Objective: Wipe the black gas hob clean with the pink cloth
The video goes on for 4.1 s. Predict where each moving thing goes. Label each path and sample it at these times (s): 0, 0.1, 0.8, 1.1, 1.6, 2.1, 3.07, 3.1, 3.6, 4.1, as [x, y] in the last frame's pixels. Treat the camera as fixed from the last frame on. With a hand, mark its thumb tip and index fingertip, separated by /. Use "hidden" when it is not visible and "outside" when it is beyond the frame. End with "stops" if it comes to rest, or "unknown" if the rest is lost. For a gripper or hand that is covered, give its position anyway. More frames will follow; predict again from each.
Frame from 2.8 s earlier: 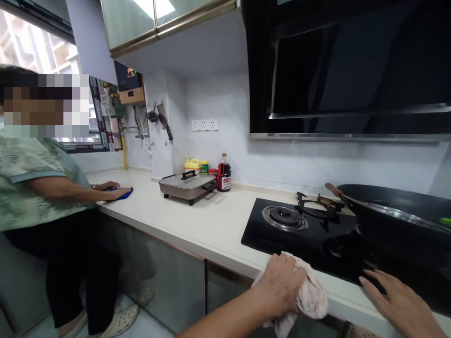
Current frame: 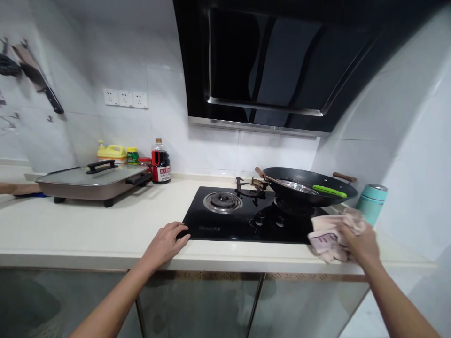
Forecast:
pink cloth: hidden [319, 238] [290, 217] [292, 219] [295, 222] [275, 212] [238, 213] [235, 213] [234, 218] [278, 244]

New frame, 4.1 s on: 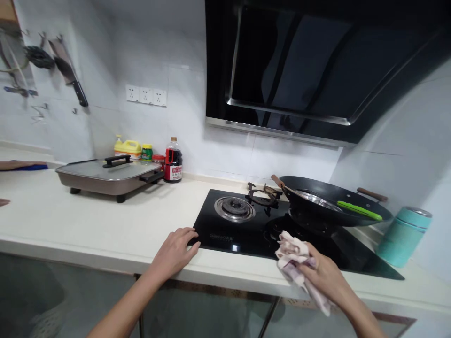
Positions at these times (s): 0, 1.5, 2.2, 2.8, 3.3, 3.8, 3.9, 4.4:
pink cloth: [297, 263] [289, 250] [266, 259] [242, 247] [336, 260] [312, 243] [321, 255] [357, 270]
right hand: [300, 262]/[294, 249] [289, 251]/[285, 241] [261, 265]/[261, 241] [242, 251]/[238, 233] [334, 256]/[330, 250] [308, 240]/[304, 233] [318, 251]/[312, 241] [355, 261]/[351, 256]

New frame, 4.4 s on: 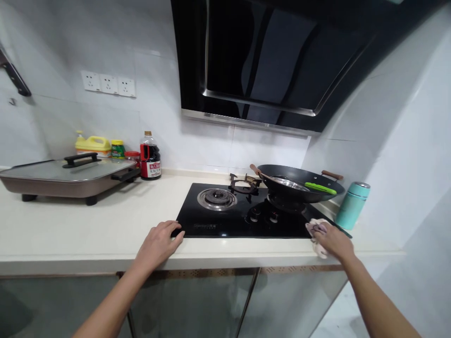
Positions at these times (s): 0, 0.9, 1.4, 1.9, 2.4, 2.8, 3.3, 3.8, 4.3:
pink cloth: [319, 237] [308, 246] [256, 250] [228, 228] [236, 231] [236, 227] [238, 203] [264, 203] [249, 203]
left hand: [181, 232]/[181, 228] [187, 233]/[188, 230] [189, 232]/[189, 230] [186, 231]/[187, 232] [234, 233]/[229, 218] [245, 239]/[251, 224] [253, 204]/[248, 200] [277, 212]/[275, 205] [258, 207]/[254, 202]
right hand: [317, 230]/[315, 227] [309, 244]/[308, 239] [246, 254]/[246, 245] [232, 218]/[233, 213] [244, 230]/[239, 229] [303, 229]/[299, 228] [304, 234]/[305, 233] stops

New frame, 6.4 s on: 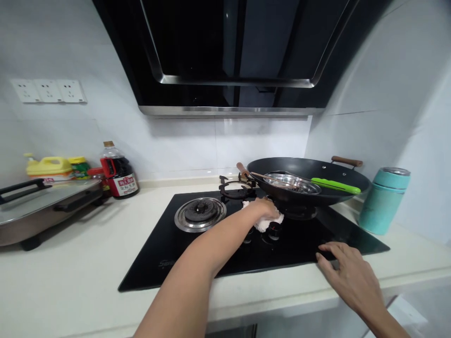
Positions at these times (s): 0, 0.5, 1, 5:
pink cloth: [264, 216] [289, 227] [312, 245] outside
left hand: [281, 220]/[274, 210] [315, 250]/[312, 241] [343, 273]/[325, 242] outside/[89, 324]
right hand: [320, 255]/[320, 251] [323, 252]/[322, 247] [342, 246]/[337, 234] unknown

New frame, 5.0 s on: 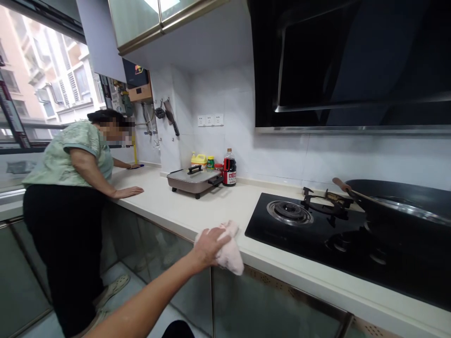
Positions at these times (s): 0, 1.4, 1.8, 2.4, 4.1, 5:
pink cloth: [225, 248] [264, 230] [307, 237] [324, 273] outside [365, 298]
left hand: [223, 263]/[230, 238] [271, 225]/[265, 218] [328, 236]/[319, 227] [334, 294]/[340, 271] [247, 227]/[246, 229] [244, 226]/[243, 230]

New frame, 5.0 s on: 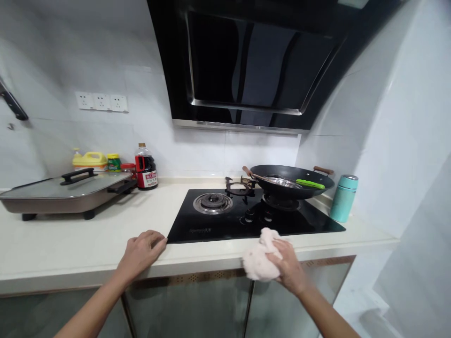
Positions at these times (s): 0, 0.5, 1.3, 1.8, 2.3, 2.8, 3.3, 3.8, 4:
pink cloth: [263, 256] [326, 231] [261, 235] [220, 232] [245, 206] [255, 212] [253, 205] [277, 214] [289, 219]
right hand: [269, 267]/[265, 256] [323, 220]/[330, 214] [254, 233]/[254, 228] [215, 233]/[212, 226] [243, 208]/[239, 203] [260, 221]/[254, 213] [251, 210]/[254, 205] unknown

